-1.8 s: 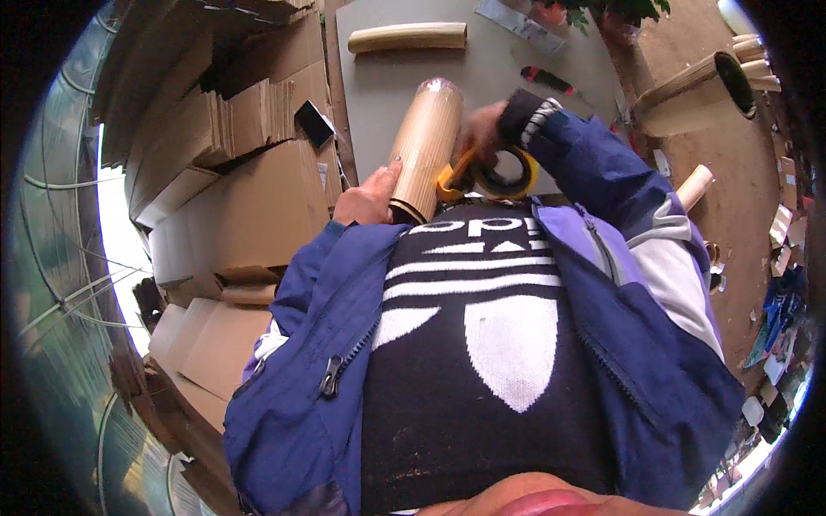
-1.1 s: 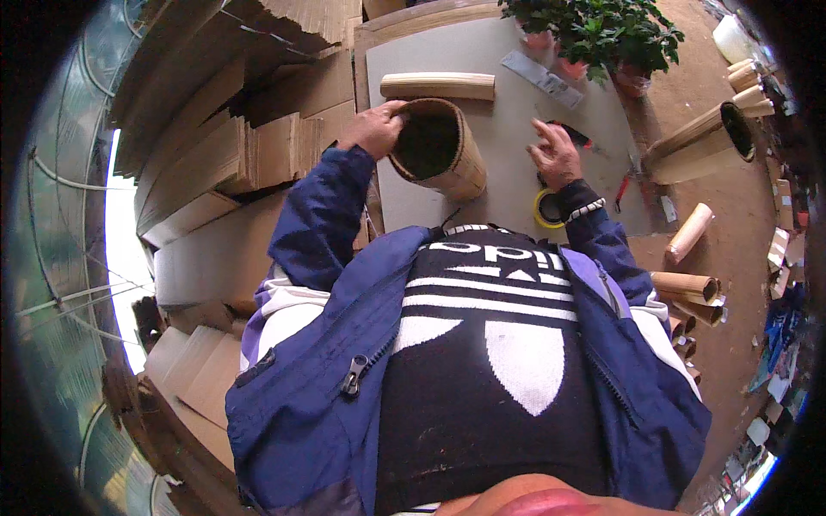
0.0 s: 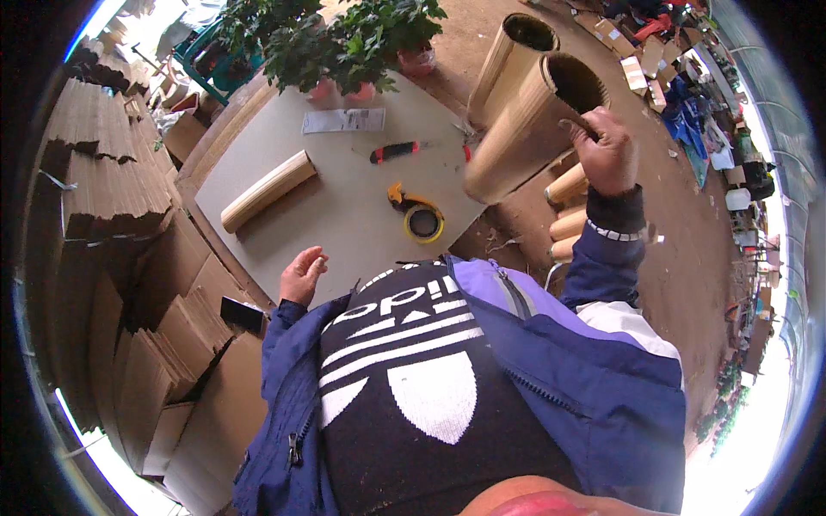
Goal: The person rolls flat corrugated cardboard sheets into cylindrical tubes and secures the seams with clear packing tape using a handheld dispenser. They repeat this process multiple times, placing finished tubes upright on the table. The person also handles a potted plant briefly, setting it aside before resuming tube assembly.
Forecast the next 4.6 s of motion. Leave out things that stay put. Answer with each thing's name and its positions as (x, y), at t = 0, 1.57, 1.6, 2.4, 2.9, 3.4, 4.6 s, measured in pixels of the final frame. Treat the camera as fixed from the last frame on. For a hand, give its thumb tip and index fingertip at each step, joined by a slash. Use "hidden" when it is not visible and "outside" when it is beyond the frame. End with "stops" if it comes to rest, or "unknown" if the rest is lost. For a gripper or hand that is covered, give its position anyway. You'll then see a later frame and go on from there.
cardboard tube with plant inside: (532, 126) (550, 101) stops
yellow tape dispenser: (417, 214) (417, 214) (417, 214) (407, 214) (427, 207) (453, 181) hidden
curled corrugated cardboard sheet: (268, 191) (268, 191) (268, 191) (268, 191) (268, 191) (268, 191) (280, 231)
left hand: (320, 259)/(320, 249) (402, 240)/(393, 228) (402, 242)/(393, 229) (386, 274)/(374, 263) (360, 311)/(350, 303) (356, 326)/(345, 323) (320, 271)/(323, 275)
right hand: (573, 126)/(578, 124) (584, 106)/(588, 91) (585, 109)/(590, 96) (416, 219)/(408, 203) (439, 202)/(429, 190) (448, 167)/(446, 156) (335, 234)/(329, 232)

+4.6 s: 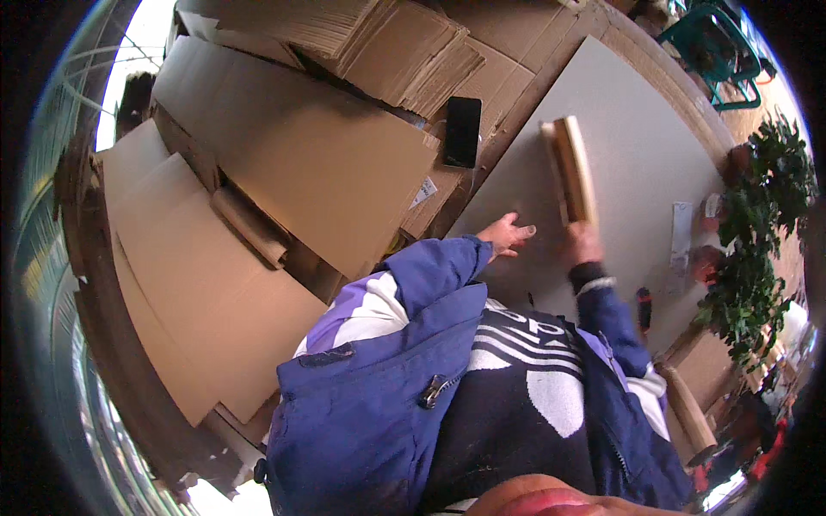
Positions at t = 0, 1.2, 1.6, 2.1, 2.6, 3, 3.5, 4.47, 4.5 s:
curled corrugated cardboard sheet: (570, 172) (530, 235) (546, 209) (605, 175) (600, 184) (600, 212) stops
curled corrugated cardboard sheet: (252, 226) (252, 226) (252, 226) (247, 223) (251, 212) (317, 218) (508, 209) (613, 318) (616, 323)
left hand: (530, 232)/(519, 222) (481, 234)/(474, 218) (470, 224)/(466, 213) (309, 234)/(288, 229) (275, 235)/(273, 237) (331, 268)/(326, 266) (384, 228)/(370, 199) (534, 251)/(558, 222) (535, 250)/(559, 222)
right hand: (568, 240)/(570, 233) (596, 258)/(596, 251) (646, 240)/(641, 238) (623, 239)/(636, 235) (606, 258)/(618, 250) (493, 241)/(525, 195) (559, 216)/(559, 210) (614, 352)/(617, 335) (615, 360)/(619, 343)

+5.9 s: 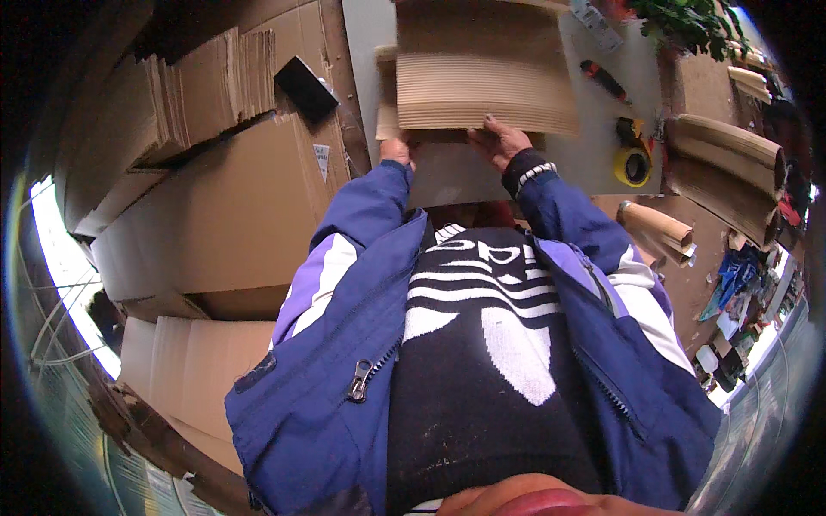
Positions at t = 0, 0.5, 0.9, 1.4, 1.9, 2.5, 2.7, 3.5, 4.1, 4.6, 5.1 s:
curled corrugated cardboard sheet: (386, 93) (457, 132) (398, 84) (466, 138) (470, 137) (434, 57) (436, 48) outside stops
curled corrugated cardboard sheet: (480, 67) (467, 72) (487, 77) (482, 85) (482, 87) (531, 99) (526, 120) (476, 76) (479, 76) (488, 77) (489, 80)
left hand: (402, 122)/(407, 120) (416, 133)/(416, 124) (423, 130)/(426, 120) (420, 127)/(419, 121) (424, 122)/(431, 119) (381, 77)/(392, 77) (394, 71)/(386, 67) (463, 53)/(445, 13) (473, 52)/(468, 5) (481, 30)/(460, 5) (474, 37)/(456, 13)
right hand: (486, 116)/(482, 118) (469, 120)/(465, 118) (483, 123)/(474, 126) (471, 128)/(464, 137) (470, 132)/(464, 135) (535, 148)/(530, 151) (536, 168)/(531, 171) (483, 161)/(474, 171) (471, 182)/(467, 191) (630, 68)/(621, 67) (676, 61)/(675, 52)

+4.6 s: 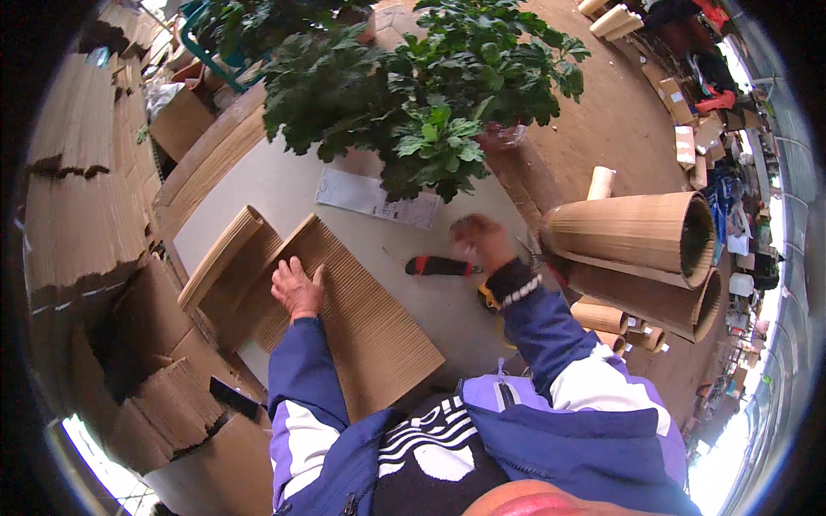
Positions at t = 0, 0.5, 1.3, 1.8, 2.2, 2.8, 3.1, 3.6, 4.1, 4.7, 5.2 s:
curled corrugated cardboard sheet: (351, 316) (354, 316) (351, 320) (358, 317) (321, 291) (352, 329) (355, 335) (354, 339) (366, 324) (359, 320) (349, 355)
leafy plant in plastic-wrapped red pot: (506, 80) (517, 89) (536, 106) (579, 193) (370, 351) (371, 324) (372, 307) (376, 331) (375, 361) (376, 370) (377, 376)
left hand: (321, 272)/(291, 257) (321, 278)/(294, 267) (319, 283)/(291, 272) (321, 267)/(294, 257) (306, 282)/(299, 267) (374, 405)/(382, 400) (363, 389)/(363, 381) (394, 388)/(389, 380) (414, 354)/(416, 344) (434, 358)/(432, 351) (410, 371)/(417, 358)
right hand: (465, 224)/(456, 226) (520, 143)/(515, 126) (509, 138)/(510, 133) (537, 235)/(545, 215) (429, 329)/(402, 291) (411, 319)/(397, 268) (400, 303)/(391, 260) (410, 328)/(396, 288) (425, 364)/(398, 320) (431, 372)/(400, 332) (433, 370)/(399, 330)

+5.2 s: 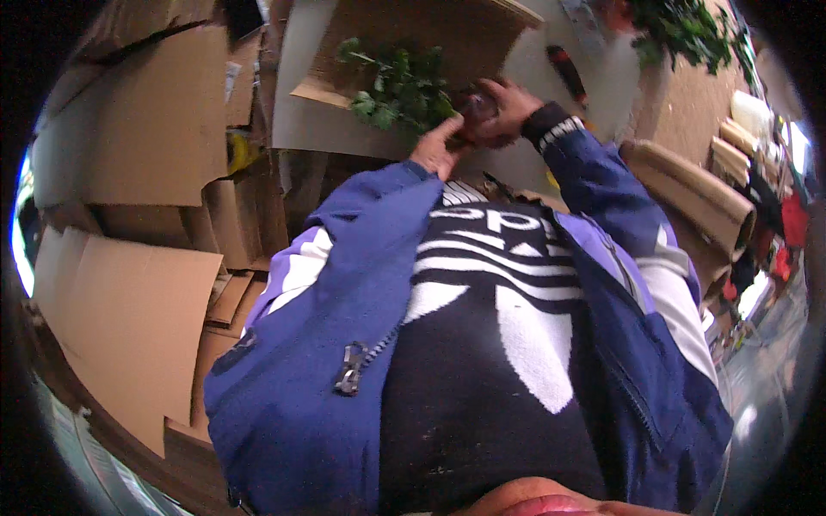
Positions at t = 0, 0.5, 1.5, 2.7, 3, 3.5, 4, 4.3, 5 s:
curled corrugated cardboard sheet: (413, 54) (415, 58) (411, 52) (424, 24) (427, 20) (440, 15) (438, 9) (439, 16) (433, 22)
leafy plant in plastic-wrapped red pot: (419, 93) (420, 96) (419, 96) (438, 27) (436, 40) (436, 34) (473, 27) outside hidden
left hand: (454, 117)/(464, 116) (434, 121)/(450, 116) (448, 123)/(454, 120) (475, 79)/(504, 55) (470, 94)/(493, 68) (473, 75)/(487, 67) (497, 47)/(503, 41) (494, 45)/(493, 37) (451, 13)/(436, 18)
right hand: (479, 133)/(480, 79) (483, 129)/(481, 79) (477, 138)/(491, 93) (493, 77)/(496, 52) (497, 105)/(512, 53) (494, 103)/(505, 56) (505, 71)/(523, 49) (497, 83)/(526, 50) (492, 78)/(512, 29)

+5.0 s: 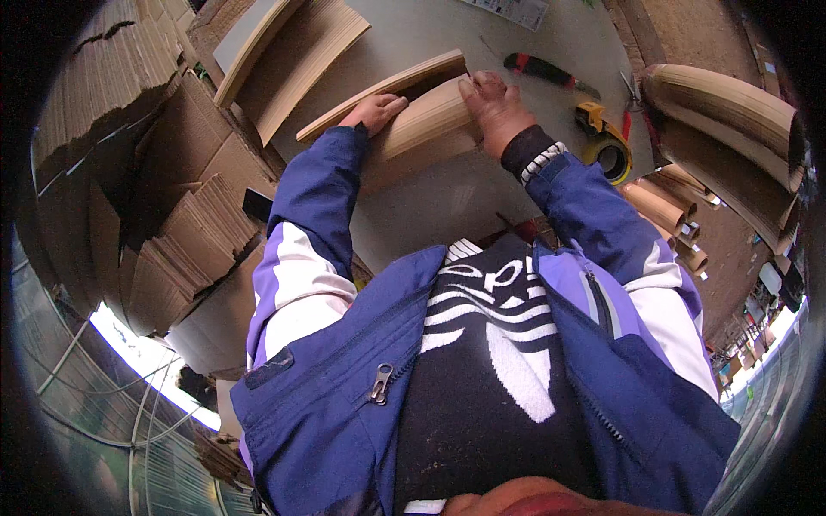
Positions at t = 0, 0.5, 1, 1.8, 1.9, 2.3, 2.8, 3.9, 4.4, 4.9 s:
curled corrugated cardboard sheet: (403, 126) (411, 117) (413, 117) (416, 133) (422, 138) (422, 135) (424, 135) (447, 191) (459, 195) (464, 195)
leafy plant in plastic-wrapped red pot: hidden hidden hidden hidden hidden hidden hidden (499, 129) (487, 123) (470, 121)
left hand: (407, 101)/(403, 108) (420, 78)/(423, 54) (427, 65)/(436, 59) (428, 99)/(435, 94) (428, 102)/(437, 97) (421, 97)/(441, 84) (425, 103)/(438, 89) (474, 164)/(470, 120) (472, 162)/(453, 126) (462, 162)/(444, 130)
right hand: (484, 134)/(459, 83) (486, 123)/(467, 73) (480, 122)/(468, 79) (474, 123)/(467, 68) (476, 122)/(467, 66) (473, 134)/(462, 58) (469, 133)/(457, 58) (491, 143)/(506, 137) (528, 140)/(517, 128) (473, 121)/(471, 106)

